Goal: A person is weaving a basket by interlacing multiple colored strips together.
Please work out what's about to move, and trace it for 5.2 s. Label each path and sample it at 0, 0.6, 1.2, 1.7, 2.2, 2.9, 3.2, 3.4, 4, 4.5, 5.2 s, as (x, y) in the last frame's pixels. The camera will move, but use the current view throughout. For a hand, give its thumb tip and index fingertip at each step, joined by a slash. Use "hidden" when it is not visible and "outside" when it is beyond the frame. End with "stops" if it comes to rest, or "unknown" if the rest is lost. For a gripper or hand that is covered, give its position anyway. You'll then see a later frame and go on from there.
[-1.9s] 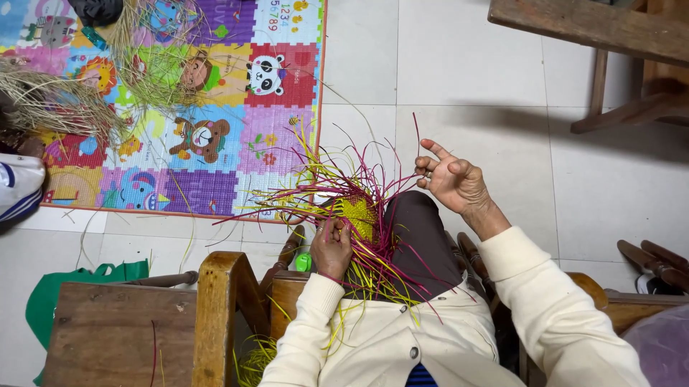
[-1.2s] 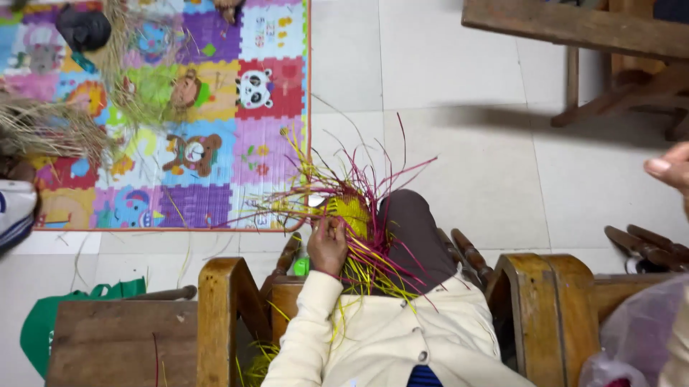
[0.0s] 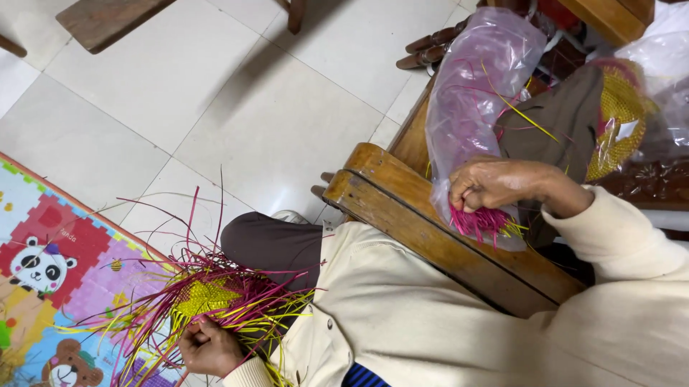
thin magenta strip: hidden hidden (269, 331) (228, 318) (197, 326) (171, 272) (140, 289) (150, 298) (178, 273) (203, 287) outside
left hand: (198, 318)/(202, 325) (198, 317)/(202, 324) (216, 331)/(237, 284) (203, 333)/(204, 307) outside/(205, 385) outside (202, 356)/(204, 344) (193, 364)/(196, 351) (229, 353)/(230, 334) outside outside
right hand: (472, 198)/(460, 213) (464, 197)/(460, 199) (261, 332)/(280, 329) (164, 339)/(164, 347) (156, 248)/(159, 257) (190, 147)/(180, 138) (169, 371)/(159, 369) (192, 348)/(181, 356) (219, 311)/(216, 315) (205, 170)/(216, 173) (180, 299)/(183, 301)

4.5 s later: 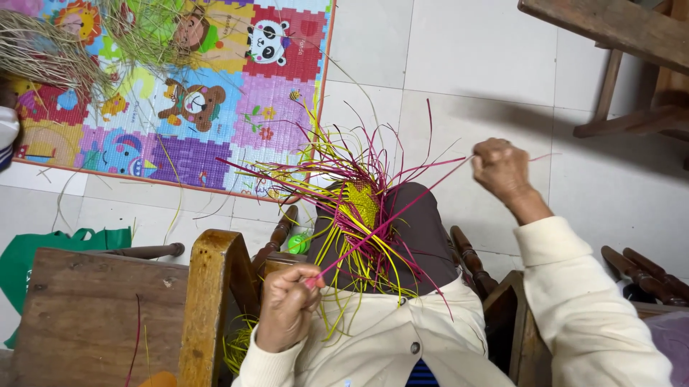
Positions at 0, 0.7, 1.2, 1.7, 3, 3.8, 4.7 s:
thin magenta strip: (396, 213) (296, 192) (311, 202) (313, 219) (348, 193) hidden hidden
left hand: (313, 285)/(323, 278) (322, 201)/(325, 198) (303, 208)/(319, 212) (271, 228)/(279, 223) (344, 205)/(341, 208) (346, 212)/(348, 210) (337, 218)/(341, 216)
right hand: (483, 156)/(480, 165) (388, 204)/(386, 206) (382, 215)/(381, 217) (417, 199)/(415, 200) (356, 167)/(352, 163) (353, 222)/(352, 219) (337, 213)/(332, 213)

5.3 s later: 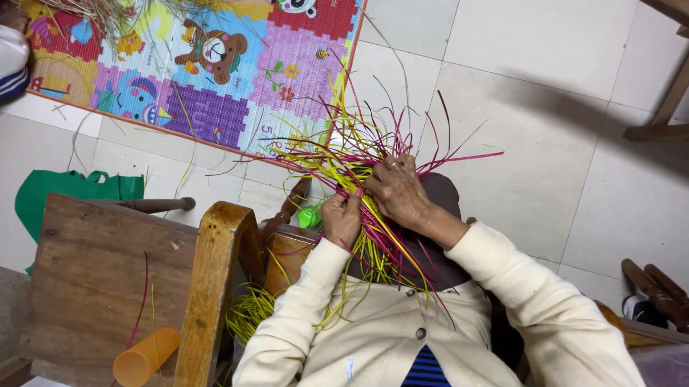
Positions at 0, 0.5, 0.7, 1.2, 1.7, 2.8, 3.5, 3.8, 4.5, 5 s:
left hand: (357, 192)/(361, 198) (359, 195)/(361, 200) (354, 198)/(357, 205) (353, 188)/(351, 195) (353, 197)/(354, 209) (342, 195)/(353, 183) (346, 206)/(349, 206) (357, 196)/(359, 197) stops
right hand: (368, 189)/(374, 187) (372, 218)/(371, 221) (374, 253)/(383, 258) (360, 204)/(340, 204) (411, 178)/(410, 183) (377, 204)/(364, 198) (372, 204)/(367, 201) (374, 203)/(369, 201) (371, 200)/(359, 185) (375, 216)/(370, 214)

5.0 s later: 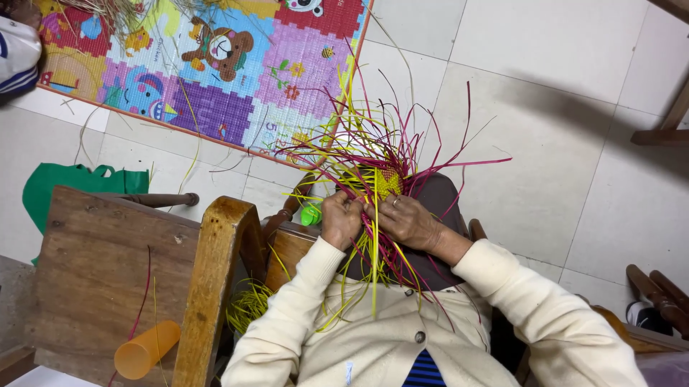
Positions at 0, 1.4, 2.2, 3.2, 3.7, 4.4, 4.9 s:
right hand: (377, 215)/(372, 214) (365, 188)/(365, 196) (378, 211)/(380, 215) (374, 202)/(363, 192) (368, 201)/(362, 196) (367, 203)/(353, 196) (365, 208)/(361, 208)

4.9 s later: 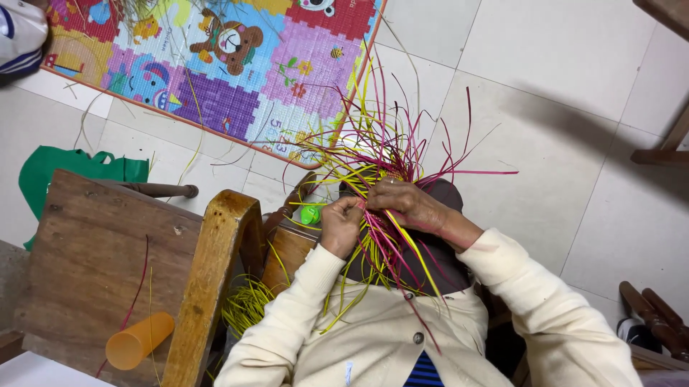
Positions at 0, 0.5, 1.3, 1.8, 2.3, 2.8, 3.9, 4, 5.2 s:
left hand: (360, 206)/(366, 202) (362, 200)/(369, 199) (365, 197)/(370, 198) (365, 200)/(368, 200) (370, 196)/(367, 201) (368, 193)/(365, 190) (352, 204)/(353, 196) (351, 205)/(358, 196) (368, 199)/(367, 196)
right hand: (371, 209)/(366, 208) (370, 200)/(365, 200) (372, 200)/(367, 199) (370, 195)/(367, 193) (371, 216)/(371, 206) (372, 215)/(373, 212) (364, 228)/(371, 209) (369, 228)/(373, 209) (378, 233)/(369, 216)

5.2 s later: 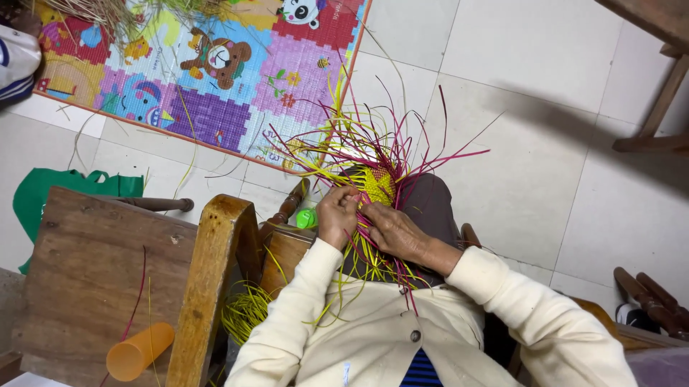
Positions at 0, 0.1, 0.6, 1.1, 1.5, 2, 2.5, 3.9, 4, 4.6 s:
yellow and magenta woven basket: (374, 190) (376, 194) (375, 195) (378, 192) (379, 190) (375, 192) (375, 189) (378, 199) (383, 204) (363, 202)
thin magenta strip: hidden hidden hidden hidden hidden hidden hidden outside outside (380, 252)
left hand: (358, 199)/(357, 195) (362, 197)/(358, 195) (360, 195)/(354, 194) (357, 188)/(349, 192) (357, 187)/(349, 192) (353, 187)/(346, 192) (354, 185)/(346, 190) (365, 191)/(360, 194) (375, 204)/(368, 206) (376, 247)/(381, 244)
right hand: (369, 230)/(359, 214) (380, 238)/(368, 224) (460, 311)/(451, 315) outside outside outside outside outside outside (380, 247)/(368, 241)

